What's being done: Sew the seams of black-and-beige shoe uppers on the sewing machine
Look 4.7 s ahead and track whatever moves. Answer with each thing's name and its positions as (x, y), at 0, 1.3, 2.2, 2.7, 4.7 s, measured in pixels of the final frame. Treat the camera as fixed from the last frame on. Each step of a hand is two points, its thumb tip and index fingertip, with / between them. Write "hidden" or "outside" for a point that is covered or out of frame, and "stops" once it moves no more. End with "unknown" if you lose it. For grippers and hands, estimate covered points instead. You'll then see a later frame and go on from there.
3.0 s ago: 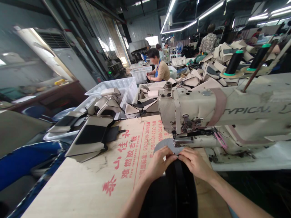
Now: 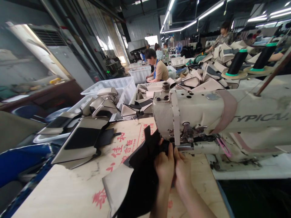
black-and-beige shoe upper with buckle strap: (139, 179) (134, 177) (135, 178) (135, 170) (134, 166)
left hand: (173, 150)/(174, 146) (166, 144)/(167, 146) (167, 144)/(167, 146) (166, 141)/(166, 144) (164, 141)/(164, 142)
right hand: (174, 149)/(170, 150) (174, 147)/(172, 157) (282, 170)/(286, 156) (290, 165)/outside unknown

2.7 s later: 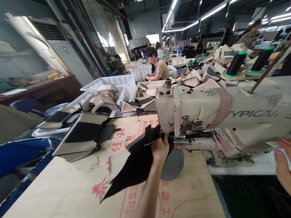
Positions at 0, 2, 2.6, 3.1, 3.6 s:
black-and-beige shoe upper with buckle strap: (134, 162) (133, 158) (91, 169) (92, 186) (80, 211)
left hand: (165, 136)/(165, 139) (163, 136)/(163, 138) (127, 147)/(129, 154) (131, 149)/(135, 160) (122, 167)/(128, 169)

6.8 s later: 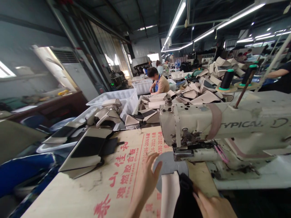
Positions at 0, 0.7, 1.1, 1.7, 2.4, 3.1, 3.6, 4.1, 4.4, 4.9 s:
black-and-beige shoe upper with buckle strap: hidden outside outside (174, 215) (173, 209) (175, 215) outside outside outside outside
left hand: (158, 167)/(158, 158) (172, 183)/(177, 171) (168, 183)/(174, 172) (169, 186)/(176, 179) (169, 190)/(178, 181) (172, 196)/(182, 191) (168, 196)/(177, 194) (166, 199)/(176, 197) (166, 198)/(175, 195) (170, 195)/(175, 196)

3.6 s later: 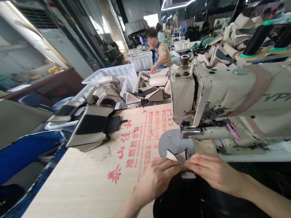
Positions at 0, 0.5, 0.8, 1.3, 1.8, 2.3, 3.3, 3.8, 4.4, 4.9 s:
black-and-beige shoe upper with buckle strap: (178, 195) (176, 196) (177, 197) (180, 200) (186, 198) (184, 193) (182, 201) (174, 193) (170, 195) (165, 163)
left hand: (174, 172)/(185, 170) (173, 175)/(183, 173) (173, 173)/(183, 172) (178, 171)/(182, 172) (176, 165)/(182, 163) (174, 162)/(177, 159) (168, 154)/(169, 161) (169, 156)/(173, 153) (155, 150)/(157, 158) (173, 122)/(173, 125)
right hand: (197, 174)/(185, 170) (198, 175)/(187, 173) (196, 180)/(187, 174) (185, 164)/(190, 169) (190, 163)/(187, 158) (192, 163)/(182, 157) (188, 162)/(190, 167) (180, 158)/(177, 160) (175, 156)/(174, 161) (183, 134)/(177, 134)

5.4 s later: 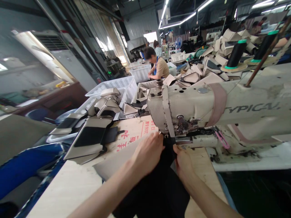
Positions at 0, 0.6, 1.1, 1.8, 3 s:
black-and-beige shoe upper with buckle strap: (148, 180) (146, 181) (143, 173) (143, 174) (142, 178)
left hand: (165, 148)/(166, 144) (175, 139)/(166, 144) (168, 139)/(166, 145) stops
right hand: (172, 144)/(170, 144) (173, 148)/(171, 146) (172, 142)/(169, 145) (172, 142)/(173, 150) (266, 153)/(264, 145)

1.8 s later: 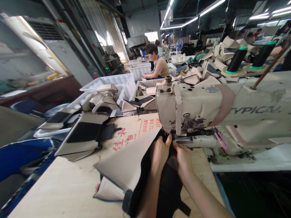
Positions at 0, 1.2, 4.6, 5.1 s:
black-and-beige shoe upper with buckle strap: (143, 173) (142, 177) (145, 176) (129, 201)
left hand: (170, 137)/(166, 145) (170, 137)/(166, 146) (144, 161)/(147, 153) (135, 189)/(139, 180)
right hand: (174, 141)/(174, 149) (265, 154)/(262, 146) unknown

